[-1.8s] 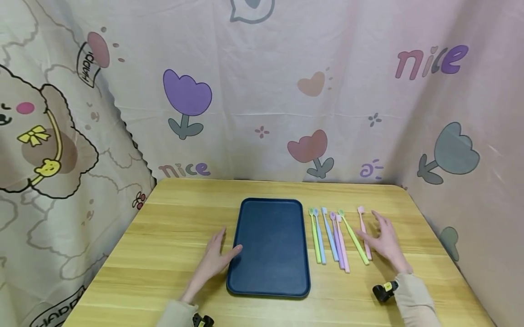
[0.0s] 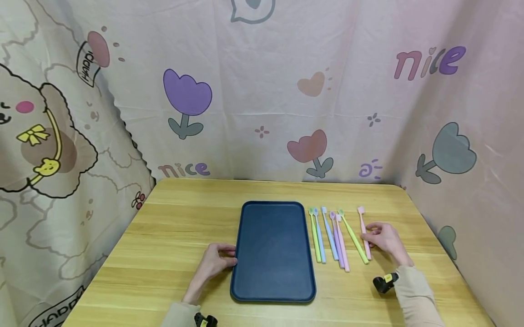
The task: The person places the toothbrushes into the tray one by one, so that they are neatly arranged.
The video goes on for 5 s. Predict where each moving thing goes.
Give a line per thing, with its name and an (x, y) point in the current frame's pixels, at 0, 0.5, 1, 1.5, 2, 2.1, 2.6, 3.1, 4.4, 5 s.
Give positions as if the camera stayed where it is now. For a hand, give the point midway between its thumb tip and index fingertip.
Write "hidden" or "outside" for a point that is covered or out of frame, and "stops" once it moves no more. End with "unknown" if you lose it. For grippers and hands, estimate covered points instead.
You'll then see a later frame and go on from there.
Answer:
pink toothbrush: (364, 233) (366, 232) (348, 229) (320, 231) (292, 232) (289, 232) (274, 233) (263, 234) (254, 239) (252, 239)
right hand: (363, 235) (363, 234) (343, 230) (314, 233) (286, 235) (282, 235) (266, 237) (255, 238) (246, 243) (246, 243)

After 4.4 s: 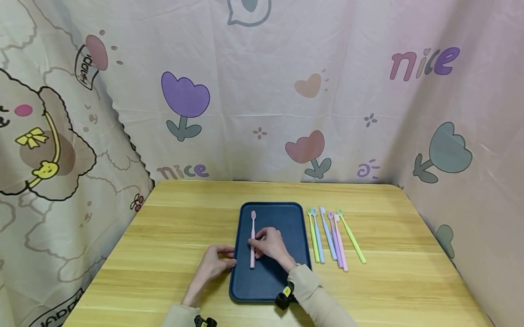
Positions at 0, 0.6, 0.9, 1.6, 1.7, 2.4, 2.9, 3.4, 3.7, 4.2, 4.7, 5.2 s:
right hand: (245, 243) (244, 244) (243, 244) (242, 245) (242, 245) (248, 240) (314, 231) (352, 234) (350, 237) stops

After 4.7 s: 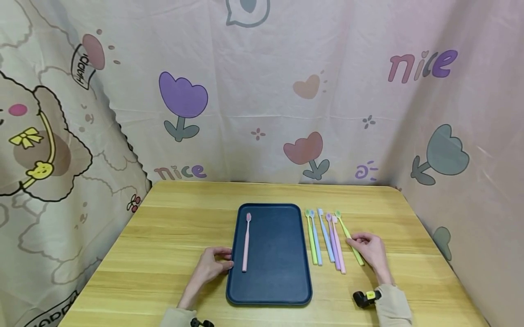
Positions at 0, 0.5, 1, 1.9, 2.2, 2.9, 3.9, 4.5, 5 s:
green toothbrush: (349, 238) (350, 238) (350, 238) (346, 235) (339, 232) (312, 236) (276, 239) (266, 239) (261, 240)
right hand: (346, 241) (347, 242) (348, 241) (342, 238) (336, 237) (307, 241) (270, 245) (259, 244) (255, 245)

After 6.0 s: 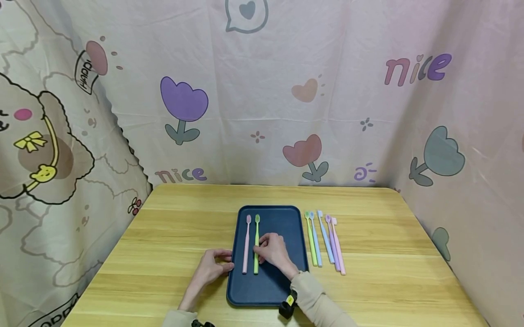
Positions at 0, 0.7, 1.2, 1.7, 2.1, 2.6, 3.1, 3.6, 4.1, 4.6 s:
right hand: (250, 248) (249, 248) (249, 249) (248, 249) (248, 249) (247, 249) (256, 243) (313, 237) (336, 241) (335, 243)

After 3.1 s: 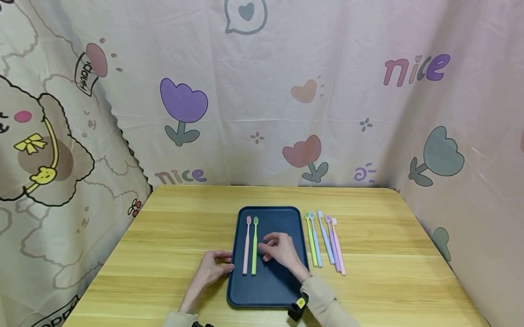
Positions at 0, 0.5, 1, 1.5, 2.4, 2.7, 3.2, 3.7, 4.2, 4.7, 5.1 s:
pink toothbrush: (338, 246) (338, 246) (338, 246) (339, 245) (339, 244) (339, 243) (341, 242) (341, 240) (339, 235) (326, 232) (308, 237)
right hand: (256, 244) (314, 237) (336, 242) (335, 244) (335, 245) (336, 245) (337, 245) (338, 242) (335, 237) (321, 238) (303, 245)

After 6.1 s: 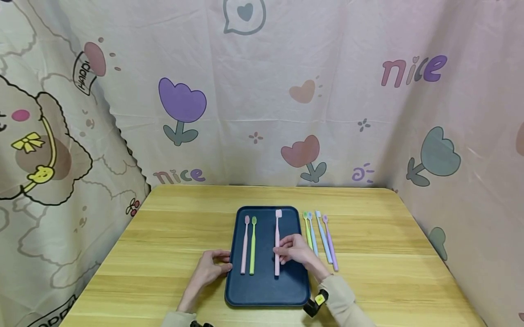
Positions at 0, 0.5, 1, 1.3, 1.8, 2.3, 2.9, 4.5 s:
pink toothbrush: (278, 243) (270, 243) (265, 244) (264, 245) (263, 245) (262, 246) (262, 246) hidden
right hand: (270, 253) (261, 254) (258, 253) stops

